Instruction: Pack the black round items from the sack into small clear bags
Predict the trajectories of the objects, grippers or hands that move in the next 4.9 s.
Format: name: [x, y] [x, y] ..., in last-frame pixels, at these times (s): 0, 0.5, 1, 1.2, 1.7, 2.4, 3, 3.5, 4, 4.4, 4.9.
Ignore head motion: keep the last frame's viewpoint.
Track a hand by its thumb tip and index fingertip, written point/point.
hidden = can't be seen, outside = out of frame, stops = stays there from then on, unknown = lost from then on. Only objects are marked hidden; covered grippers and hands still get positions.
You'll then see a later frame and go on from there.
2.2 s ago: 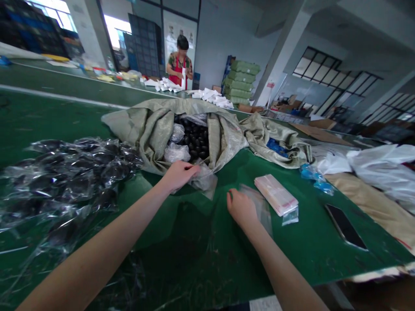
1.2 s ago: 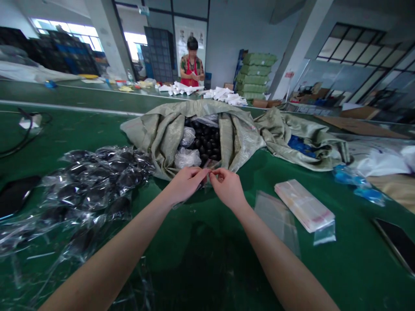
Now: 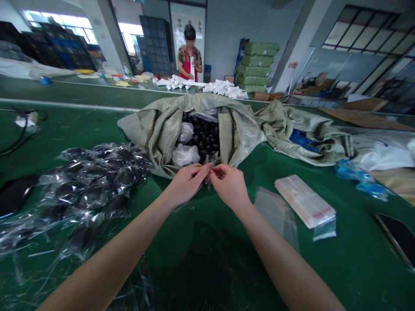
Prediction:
small clear plastic bag: [209, 173] [210, 170] [211, 165] [212, 167] [208, 163] [211, 170] [204, 166] [193, 176] [193, 172] [204, 172] [206, 179]
black round item: hidden hidden hidden hidden hidden hidden [199, 179] [196, 178] [201, 177] [225, 166] [218, 173]
left hand: [210, 167]/[213, 179] [206, 171]/[208, 168] [208, 173]/[212, 171] [207, 172]/[210, 169] [202, 167]/[205, 165] [208, 170]/[213, 173] [204, 163]/[209, 165] [199, 163]/[202, 165] [195, 160]/[201, 166] [201, 162]/[204, 177] [206, 173]/[205, 188]
right hand: [210, 171]/[209, 175] [220, 171]/[221, 177] [216, 172]/[220, 178] [220, 172]/[224, 177] [220, 169]/[219, 171] [219, 171]/[214, 168] [203, 186]/[199, 171] [202, 187]/[194, 172] [204, 189]/[202, 171] [223, 169]/[218, 158] [209, 175]/[212, 163]

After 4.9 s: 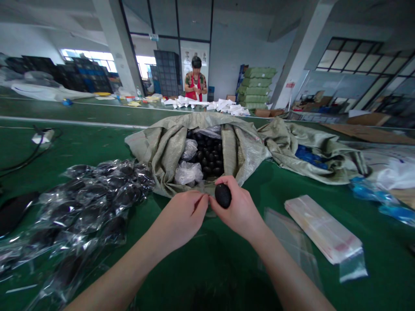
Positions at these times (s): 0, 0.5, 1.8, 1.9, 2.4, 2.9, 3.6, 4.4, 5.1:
small clear plastic bag: [209, 202] [207, 200] [207, 193] [206, 191] [201, 194] [205, 192] [206, 193] [207, 216] [213, 224]
black round item: [223, 195] [223, 200] [215, 201] [215, 198] [211, 192] stops
left hand: [210, 196]/[208, 213] [206, 197]/[199, 214] [209, 197]/[209, 208] [208, 197]/[207, 208] [202, 189]/[200, 201] [204, 192]/[203, 202] [207, 191]/[208, 201] [204, 190]/[204, 197] [202, 191]/[201, 199]
right hand: [213, 197]/[216, 185] [219, 200]/[208, 193] [214, 209]/[202, 190] [213, 208]/[203, 187] [216, 202]/[206, 186] [214, 200]/[214, 184] [213, 199]/[209, 182] [219, 202]/[217, 181] [226, 193]/[226, 178]

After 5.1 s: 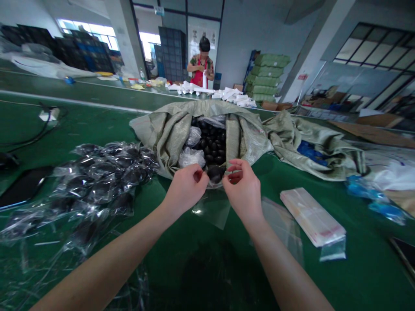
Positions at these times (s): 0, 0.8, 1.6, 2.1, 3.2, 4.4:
small clear plastic bag: [213, 203] [210, 188] [212, 183] [217, 185] [202, 211] [211, 209]
black round item: [215, 174] [213, 173] [213, 175] [217, 184] [196, 214] [210, 210]
left hand: [205, 174]/[204, 181] [202, 170]/[203, 177] [205, 171]/[205, 177] [209, 175]/[206, 180] [204, 197]/[200, 197] [204, 214]/[202, 219]
right hand: [227, 178]/[229, 164] [225, 181]/[224, 167] [220, 176]/[221, 169] [227, 178]/[229, 168] [208, 214]/[213, 204] [220, 200]/[220, 204]

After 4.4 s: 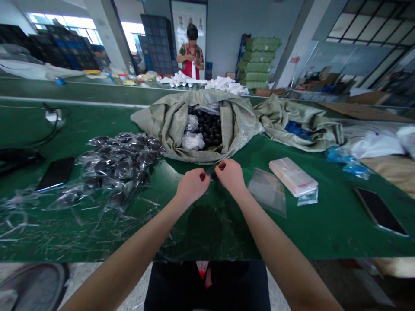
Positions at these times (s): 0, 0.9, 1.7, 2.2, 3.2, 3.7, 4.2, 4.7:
small clear plastic bag: [212, 174] [218, 167] [208, 171] [204, 167] [208, 167] [210, 161] [211, 175] [209, 176]
black round item: [211, 175] [217, 166] [207, 171] [204, 167] [207, 167] [211, 163] [211, 174] [209, 177]
left hand: [207, 177]/[206, 182] [210, 164]/[210, 166] [202, 165]/[201, 167] [197, 160]/[194, 161] [201, 158]/[199, 160] [203, 158]/[203, 157] [204, 165]/[200, 167] [203, 166]/[200, 167]
right hand: [219, 167]/[219, 170] [229, 161]/[229, 164] [217, 176]/[216, 178] [216, 172]/[215, 176] [217, 157]/[216, 159] [222, 155]/[221, 160] [222, 166]/[222, 167] [217, 164]/[217, 165]

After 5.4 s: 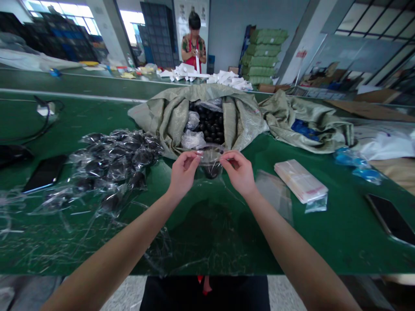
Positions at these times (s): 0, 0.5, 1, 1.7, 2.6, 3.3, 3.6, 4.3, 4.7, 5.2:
small clear plastic bag: [211, 163] [210, 181] [215, 183] [217, 183] [219, 184] [219, 184] [217, 180] [216, 174] stops
black round item: [211, 168] [211, 182] [213, 182] [216, 182] [218, 183] [219, 183] [217, 182] [216, 179] stops
left hand: [199, 158]/[198, 159] [202, 169]/[198, 171] [215, 170]/[217, 168] [221, 169]/[222, 171] [223, 170]/[222, 170] [219, 167]/[219, 169] [205, 154]/[205, 156] [210, 173]/[208, 170] stops
right hand: [221, 160]/[221, 162] [222, 171]/[222, 170] [220, 172]/[217, 171] [225, 174]/[219, 173] [225, 172]/[219, 171] [224, 173]/[220, 173] [227, 170]/[225, 172] [227, 166]/[226, 167] [227, 165]/[227, 166] [224, 171]/[226, 171]

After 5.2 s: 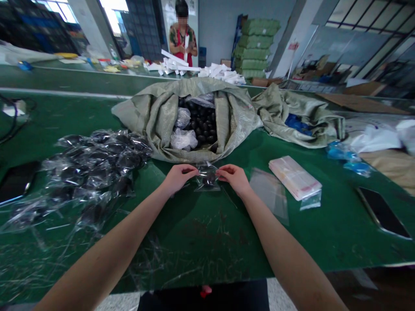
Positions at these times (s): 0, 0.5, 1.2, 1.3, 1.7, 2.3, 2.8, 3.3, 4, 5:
left hand: [200, 172]/[199, 173] [198, 173]/[198, 171] [198, 174]/[199, 173] [199, 174]/[199, 171] [202, 173]/[201, 179] [203, 176]/[202, 181] [204, 182]/[201, 184] [205, 183]/[203, 183] [204, 180]/[202, 181] [206, 179]/[199, 181]
right hand: [217, 171]/[219, 171] [217, 173]/[217, 170] [222, 174]/[219, 172] [223, 175]/[220, 173] [222, 175]/[219, 173] [220, 173]/[224, 165] [220, 183]/[223, 165] [218, 184]/[220, 168] [216, 180]/[216, 177] [219, 177]/[220, 176]

